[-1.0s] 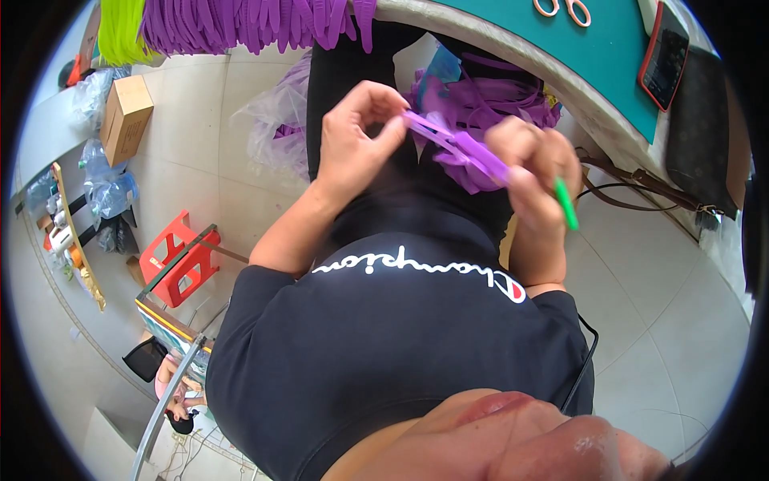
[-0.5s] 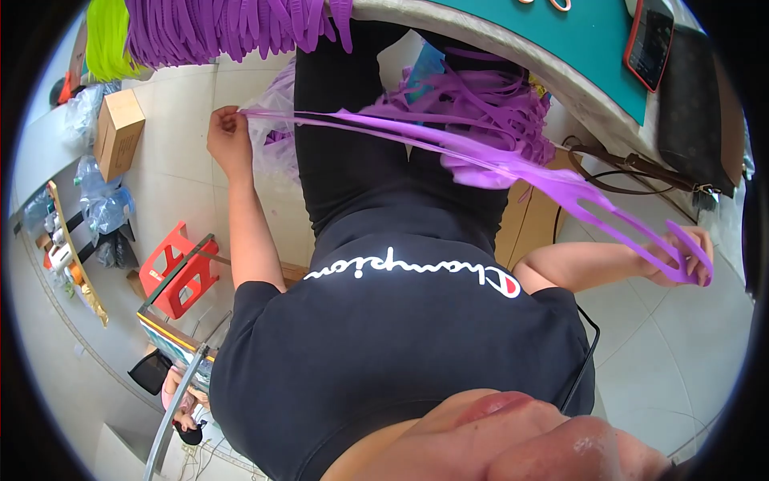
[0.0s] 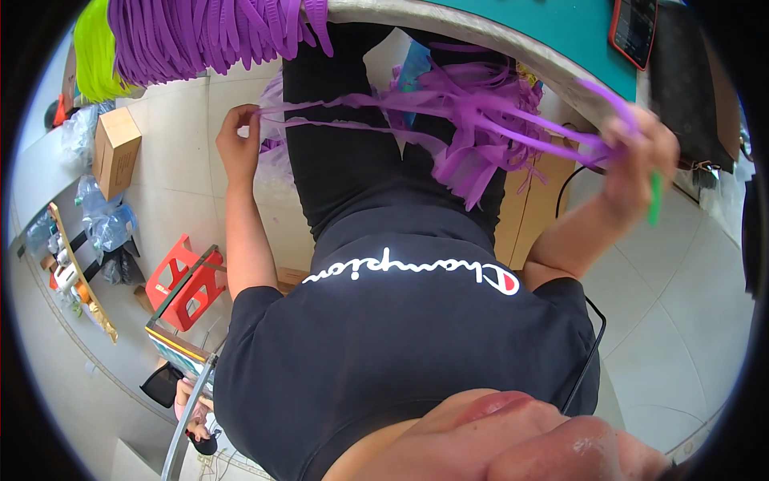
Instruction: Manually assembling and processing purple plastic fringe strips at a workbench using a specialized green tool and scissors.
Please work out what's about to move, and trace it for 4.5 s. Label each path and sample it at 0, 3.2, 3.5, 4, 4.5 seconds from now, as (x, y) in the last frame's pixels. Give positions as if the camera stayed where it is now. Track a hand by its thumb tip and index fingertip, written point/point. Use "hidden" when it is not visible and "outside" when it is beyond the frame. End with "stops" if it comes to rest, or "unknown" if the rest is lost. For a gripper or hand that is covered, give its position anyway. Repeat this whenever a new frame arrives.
green-handled pick tool: (655, 198) hidden (494, 170) (476, 154) (521, 131)
bunch of joined purple straps: hidden (574, 245) (410, 112) (404, 107) (425, 78)

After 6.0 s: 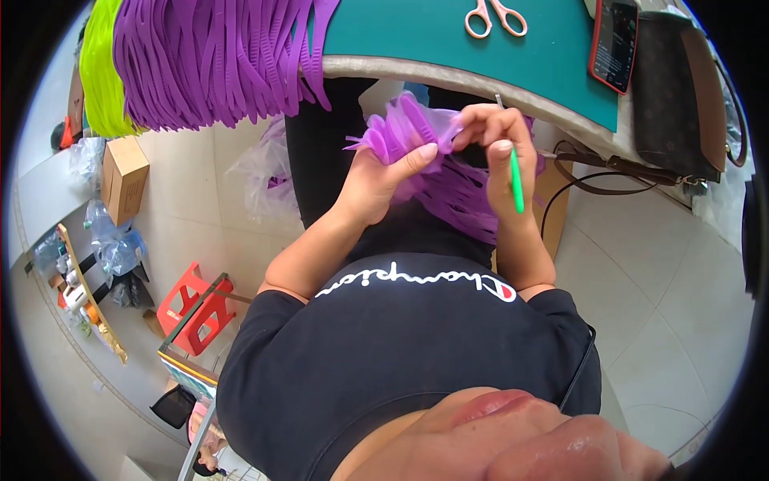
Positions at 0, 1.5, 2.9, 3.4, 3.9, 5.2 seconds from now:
green-handled pick tool: (517, 179) (478, 219) hidden hidden hidden (658, 240)
bunch of joined purple straps: (415, 150) (404, 152) (379, 167) (422, 181) (424, 178) (418, 163)
purple slotted strap: hidden (430, 141) (617, 239) hidden hidden hidden
left hand: (435, 146)/(431, 130) (425, 136)/(425, 140) (331, 130)/(340, 127) (410, 181)/(415, 161) (413, 177)/(423, 157) (418, 147)/(415, 121)
right hand: (475, 145)/(490, 143) (426, 185)/(452, 171) (712, 301)/(710, 292) unknown

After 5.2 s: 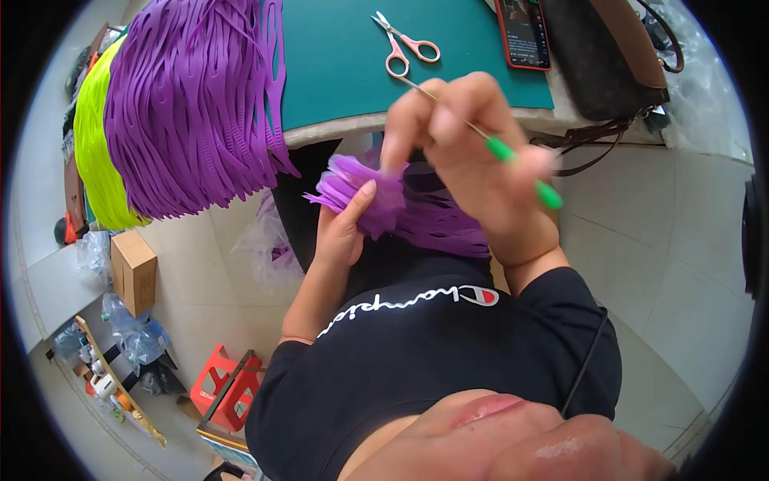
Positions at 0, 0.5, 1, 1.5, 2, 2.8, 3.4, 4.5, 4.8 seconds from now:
green-handled pick tool: (517, 166) (490, 169) (483, 164) (553, 148) (452, 240) (448, 207) (502, 208) hidden hidden
bunch of joined purple straps: (379, 202) (370, 172) (368, 174) (395, 209) (370, 186) (378, 183) (384, 201) (396, 206) (403, 199)
purple slotted strap: hidden hidden hidden hidden (388, 164) (389, 160) (417, 200) (287, 60) (266, 40)
left hand: (373, 188)/(367, 167) (383, 162)/(380, 148) (383, 161)/(383, 150) (400, 216)/(398, 206) (383, 171)/(382, 169) (389, 169)/(388, 171) (373, 173)/(366, 162) (366, 195)/(368, 173) (376, 188)/(379, 166)
right hand: (486, 185)/(462, 144) (468, 135)/(431, 178) (459, 131)/(426, 181) (530, 97)/(494, 109) (402, 219)/(417, 208) (404, 180)/(423, 203) (444, 217)/(480, 203) unknown

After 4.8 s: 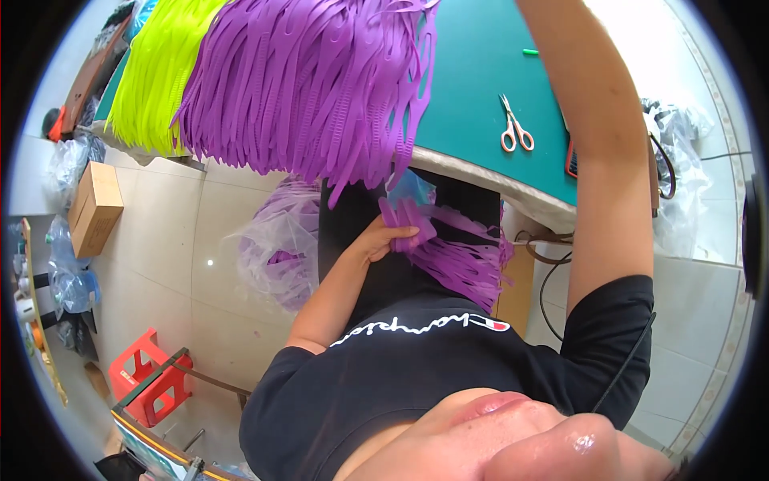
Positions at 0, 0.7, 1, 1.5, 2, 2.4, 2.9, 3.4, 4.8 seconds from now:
green-handled pick tool: hidden (505, 214) (509, 216) (501, 239) (528, 216) (491, 100) hidden hidden (496, 267)
bunch of joined purple straps: (433, 244) (425, 219) (435, 216) (436, 214) (447, 237) (448, 240) (452, 250) (455, 242) (443, 226)
purple slotted strap: hidden hidden hidden hidden (460, 231) (458, 231) hidden hidden (452, 209)
left hand: (415, 228)/(418, 211) (438, 213)/(438, 209) (447, 211)/(446, 208) (443, 214)/(441, 209) (461, 240)/(456, 221) (461, 245)/(452, 204) (460, 260)/(454, 216) (464, 254)/(458, 212) (452, 222)/(424, 182)
right hand: outside (469, 211)/(459, 211) (480, 210)/(466, 212) (477, 207)/(474, 208) (499, 204)/(488, 212) (450, 71)/(448, 76) outside outside (466, 239)/(470, 232)

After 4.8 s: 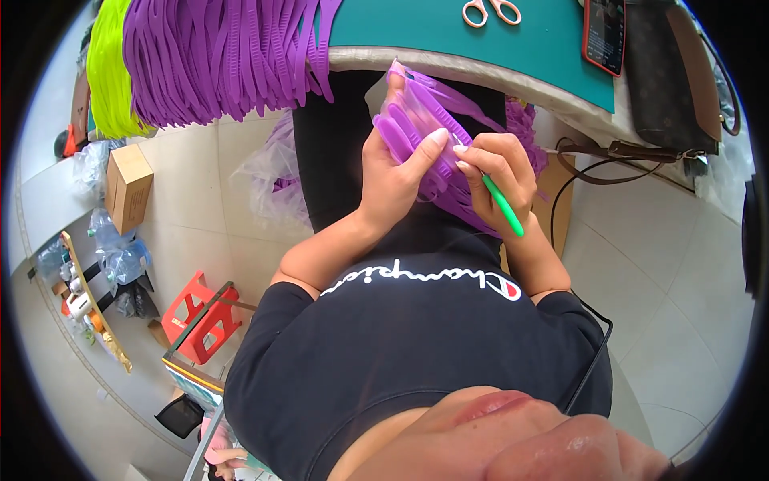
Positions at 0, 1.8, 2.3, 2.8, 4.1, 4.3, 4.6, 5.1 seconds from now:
green-handled pick tool: (502, 204) hidden hidden hidden (479, 189) (475, 169) (415, 214) (434, 172)
bunch of joined purple straps: (427, 138) (444, 161) (448, 154) (453, 150) (380, 152) (368, 147) (331, 176) (388, 134)
purple slotted strap: (440, 115) hidden hidden outside hidden hidden hidden hidden
left hand: (440, 134)/(402, 79) (405, 128)/(374, 90) (426, 144)/(401, 93) (435, 145)/(427, 114) (343, 102)/(392, 88) (333, 99)/(371, 87) (263, 156)/(304, 93) (353, 150)/(353, 135)

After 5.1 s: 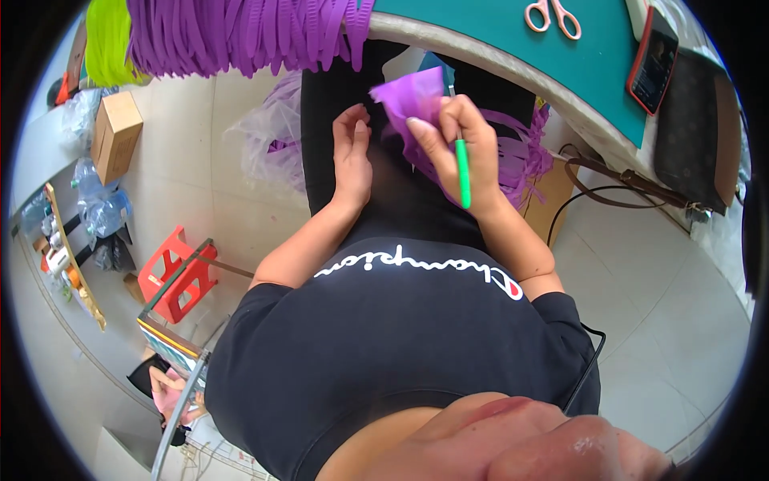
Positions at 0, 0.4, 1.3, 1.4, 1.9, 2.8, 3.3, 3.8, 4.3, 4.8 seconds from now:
green-handled pick tool: (463, 171) (445, 173) (508, 162) (515, 162) (521, 172) (513, 189) (551, 185) (529, 148) (515, 179) (491, 207)
bunch of joined purple straps: (421, 120) (396, 122) (428, 154) (426, 141) (420, 130) (433, 141) (442, 148) (437, 133) (427, 133) (426, 134)
left hand: (368, 124)/(370, 108) (432, 150)/(441, 113) (411, 125)/(440, 125) (425, 138)/(441, 129) (435, 140)/(438, 108) (414, 132)/(451, 112) (421, 123)/(445, 120) (450, 161)/(457, 143) (443, 119)/(445, 116) (439, 111)/(443, 116)
right hand: (413, 124)/(452, 137) (400, 130)/(432, 135) (460, 121)/(493, 129) (467, 119)/(499, 128) (484, 124)/(515, 135) (469, 144)/(503, 156) (507, 113)/(539, 141) (480, 96)/(512, 117) (468, 130)/(499, 144) (447, 154)/(466, 150)

